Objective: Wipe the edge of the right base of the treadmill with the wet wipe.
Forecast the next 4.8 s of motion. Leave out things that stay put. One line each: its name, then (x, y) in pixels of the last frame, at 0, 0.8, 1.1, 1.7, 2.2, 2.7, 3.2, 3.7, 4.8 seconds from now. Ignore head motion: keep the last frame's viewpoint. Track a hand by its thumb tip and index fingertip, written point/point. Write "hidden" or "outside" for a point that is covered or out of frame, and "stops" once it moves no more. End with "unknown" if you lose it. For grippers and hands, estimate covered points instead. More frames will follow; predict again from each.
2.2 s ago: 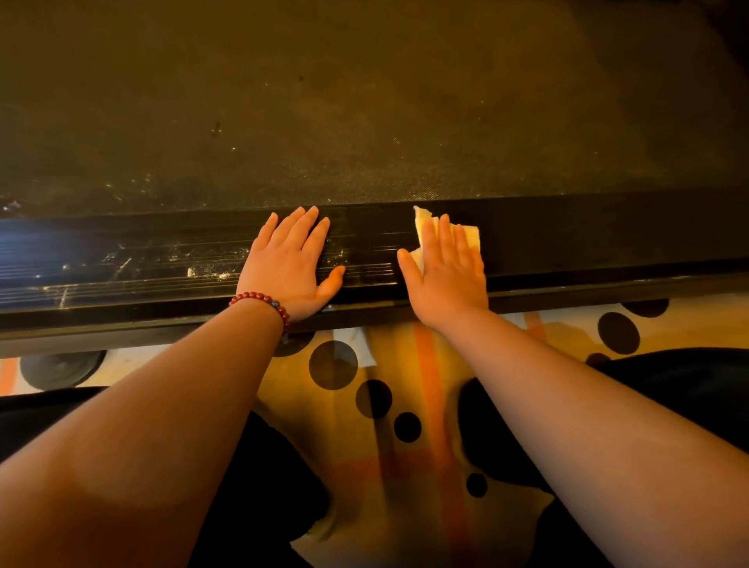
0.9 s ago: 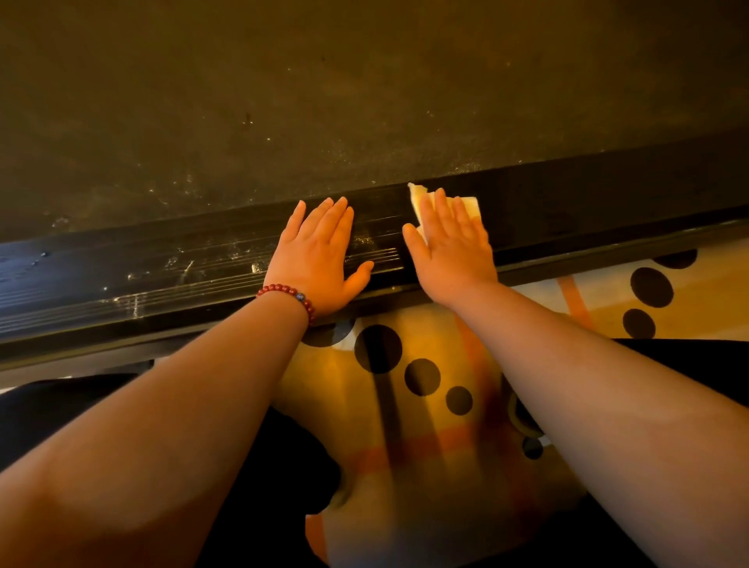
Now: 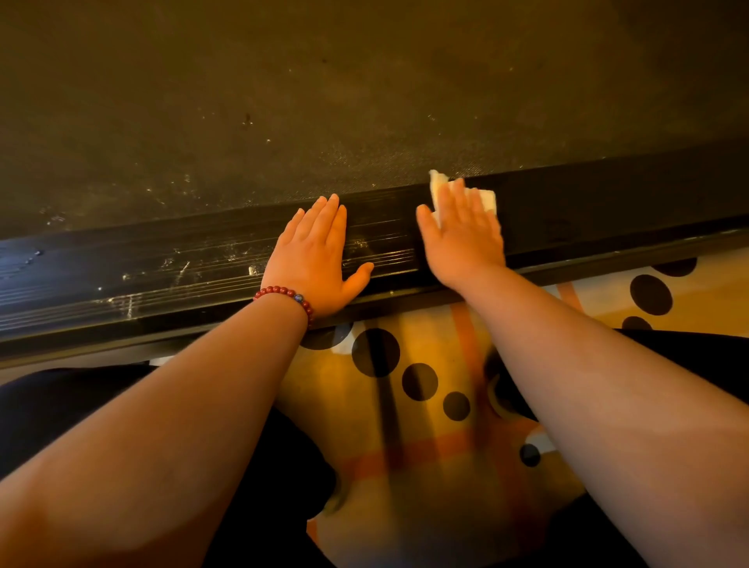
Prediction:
white wet wipe: (461, 203) (442, 190) (423, 202) (451, 220) (420, 239) (381, 248) (366, 249) (390, 228) (387, 201)
left hand: (371, 258)/(343, 198) (372, 259)/(343, 197) (372, 259)/(343, 198) (372, 258)/(344, 198) (350, 264)/(331, 204) (338, 267)/(315, 207) (337, 268)/(315, 208) (335, 261)/(309, 202) (335, 262)/(308, 204)
right hand: (420, 209)/(441, 177) (406, 196)/(421, 168) (398, 218)/(403, 182) (413, 232)/(432, 195) (385, 256)/(402, 212) (350, 274)/(361, 226) (349, 282)/(345, 234) (369, 251)/(371, 208) (357, 221)/(367, 184)

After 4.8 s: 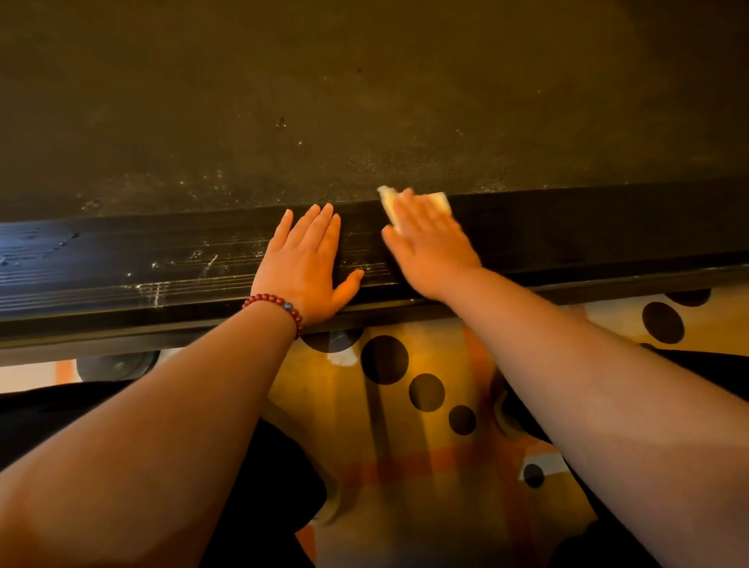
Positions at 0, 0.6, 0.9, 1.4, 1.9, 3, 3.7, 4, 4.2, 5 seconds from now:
white wet wipe: (415, 210) (396, 252) (398, 244) (364, 255) (360, 259) (379, 210) (392, 206) (391, 207) (347, 215) (383, 213)
left hand: (361, 265)/(338, 207) (349, 269)/(326, 209) (342, 268)/(318, 210) (330, 267)/(313, 210) (329, 267)/(312, 211) (324, 256)/(299, 200) (321, 258)/(299, 204) (298, 252)/(280, 201) (284, 260)/(267, 206) (285, 261)/(266, 205)
right hand: (385, 227)/(396, 192) (371, 278)/(378, 229) (364, 265)/(382, 220) (340, 281)/(341, 237) (340, 292)/(335, 245) (354, 224)/(361, 190) (353, 211)/(368, 183) (359, 215)/(373, 186) (313, 230)/(328, 194) (341, 218)/(366, 188)

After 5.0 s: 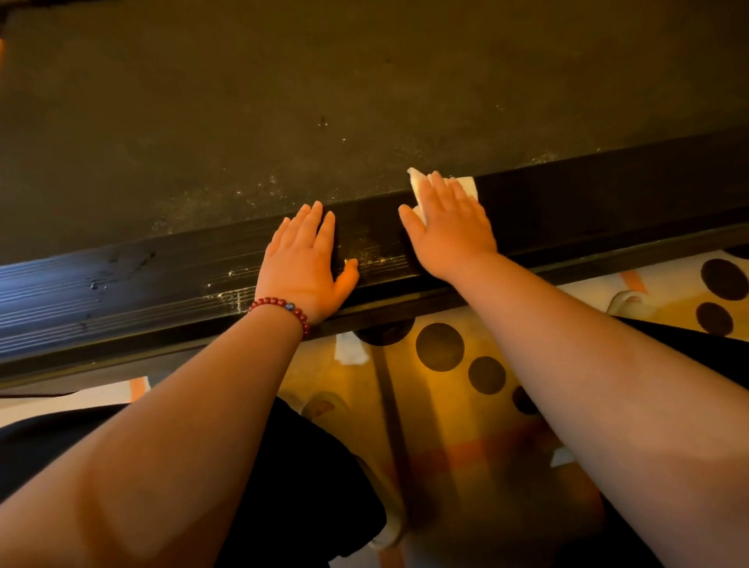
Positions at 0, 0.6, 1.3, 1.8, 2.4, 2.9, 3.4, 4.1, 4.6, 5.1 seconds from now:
white wet wipe: (444, 196) (395, 233) (441, 228) (433, 235) (379, 257) (396, 247) (407, 230) (370, 244) (359, 227) (354, 208)
left hand: (356, 254)/(329, 202) (355, 257)/(330, 206) (352, 257)/(330, 207) (353, 260)/(331, 209) (330, 274)/(310, 218) stops
right hand: (404, 205)/(422, 173) (368, 256)/(376, 211) (410, 245)/(421, 205) (405, 256)/(414, 213) (358, 284)/(356, 239) (377, 277)/(378, 229) (380, 255)/(387, 212) (351, 276)/(348, 228) (342, 254)/(341, 211) (339, 233)/(334, 194)

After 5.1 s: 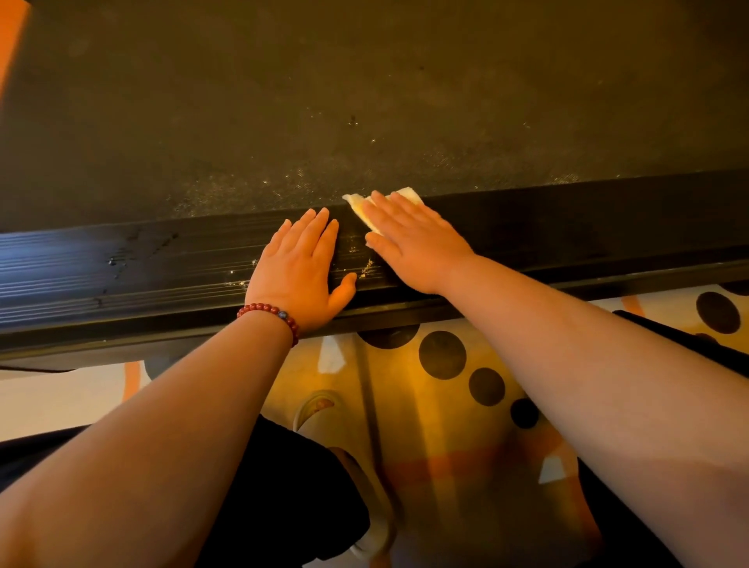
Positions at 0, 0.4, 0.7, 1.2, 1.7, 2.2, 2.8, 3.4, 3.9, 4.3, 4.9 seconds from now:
white wet wipe: (385, 208) (395, 232) (453, 232) (462, 238) (430, 228) (426, 234) (360, 253) (421, 241) (409, 222) (405, 206) (358, 218)
left hand: (356, 268)/(334, 213) (355, 269)/(334, 214) (355, 269)/(334, 215) (354, 270)/(335, 215) (354, 270)/(335, 214) (329, 273)/(320, 215) (316, 277)/(308, 222) (317, 277)/(308, 222) (316, 276)/(302, 217) stops
right hand: (369, 232)/(365, 193) (367, 256)/(371, 213) (412, 245)/(434, 205) (422, 251)/(443, 212) (399, 244)/(413, 204) (393, 247)/(408, 209) (337, 282)/(340, 237) (393, 254)/(406, 215) (376, 232)/(387, 196) (377, 217)/(389, 183) (332, 239)/(335, 198)

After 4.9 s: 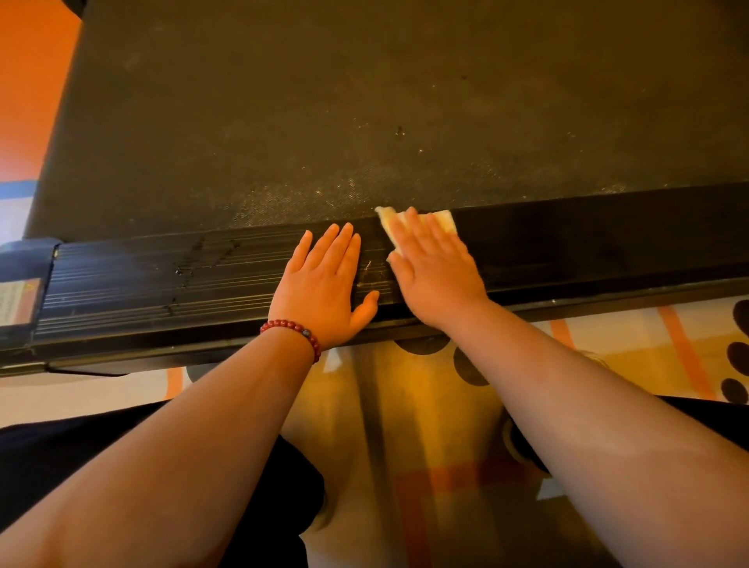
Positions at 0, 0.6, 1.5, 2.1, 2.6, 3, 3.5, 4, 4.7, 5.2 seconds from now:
white wet wipe: (418, 230) (404, 259) (401, 255) (369, 268) (382, 258) (377, 241) (367, 229) (379, 235) (416, 256) (399, 257)
left hand: (379, 285)/(359, 226) (378, 285)/(358, 233) (337, 285)/(323, 230) (337, 285)/(322, 230) (337, 286)/(324, 230) (337, 284)/(322, 228) (338, 285)/(324, 230) (338, 284)/(323, 228) (319, 294)/(310, 241) (307, 296)/(295, 240)
right hand: (393, 250)/(394, 209) (386, 281)/(378, 239) (377, 273)/(380, 227) (353, 294)/(346, 251) (372, 277)/(361, 236) (361, 259)/(354, 219) (355, 246)/(348, 206) (365, 255)/(358, 213) (385, 271)/(393, 229) (373, 274)/(381, 233)

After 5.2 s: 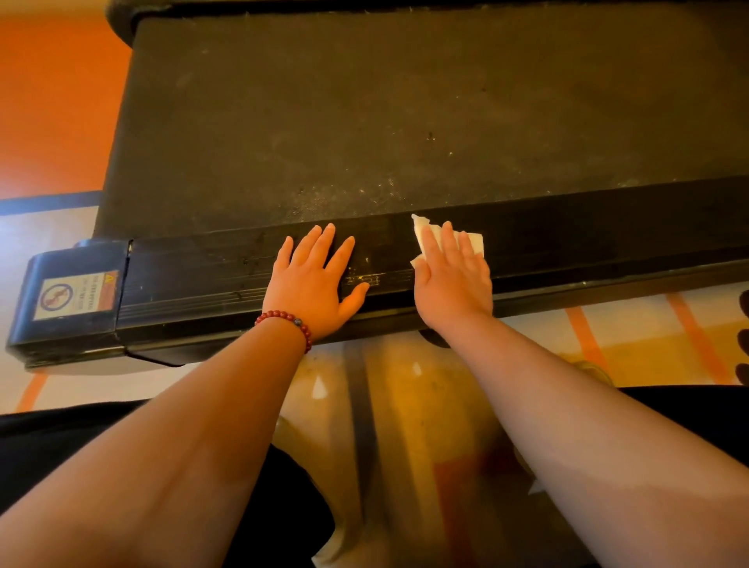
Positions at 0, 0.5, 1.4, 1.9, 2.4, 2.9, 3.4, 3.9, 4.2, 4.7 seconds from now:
white wet wipe: (446, 244) (463, 241) (430, 243) (425, 239) (399, 241) (371, 244) (371, 242) (387, 224) (371, 232) (365, 232)
left hand: (366, 279)/(351, 230) (366, 279)/(348, 230) (341, 279)/(326, 233) (341, 279)/(325, 233) (341, 280)/(326, 234) (341, 279)/(326, 233) (342, 278)/(325, 233) (340, 279)/(325, 234) (340, 278)/(322, 236) (297, 277)/(282, 231)
right hand: (422, 259)/(428, 223) (439, 254)/(442, 218) (410, 258)/(411, 223) (406, 256)/(403, 218) (379, 261)/(376, 221) (360, 262)/(348, 226) (363, 258)/(348, 223) (379, 240)/(367, 205) (364, 247)/(352, 211) (356, 237)/(348, 211)

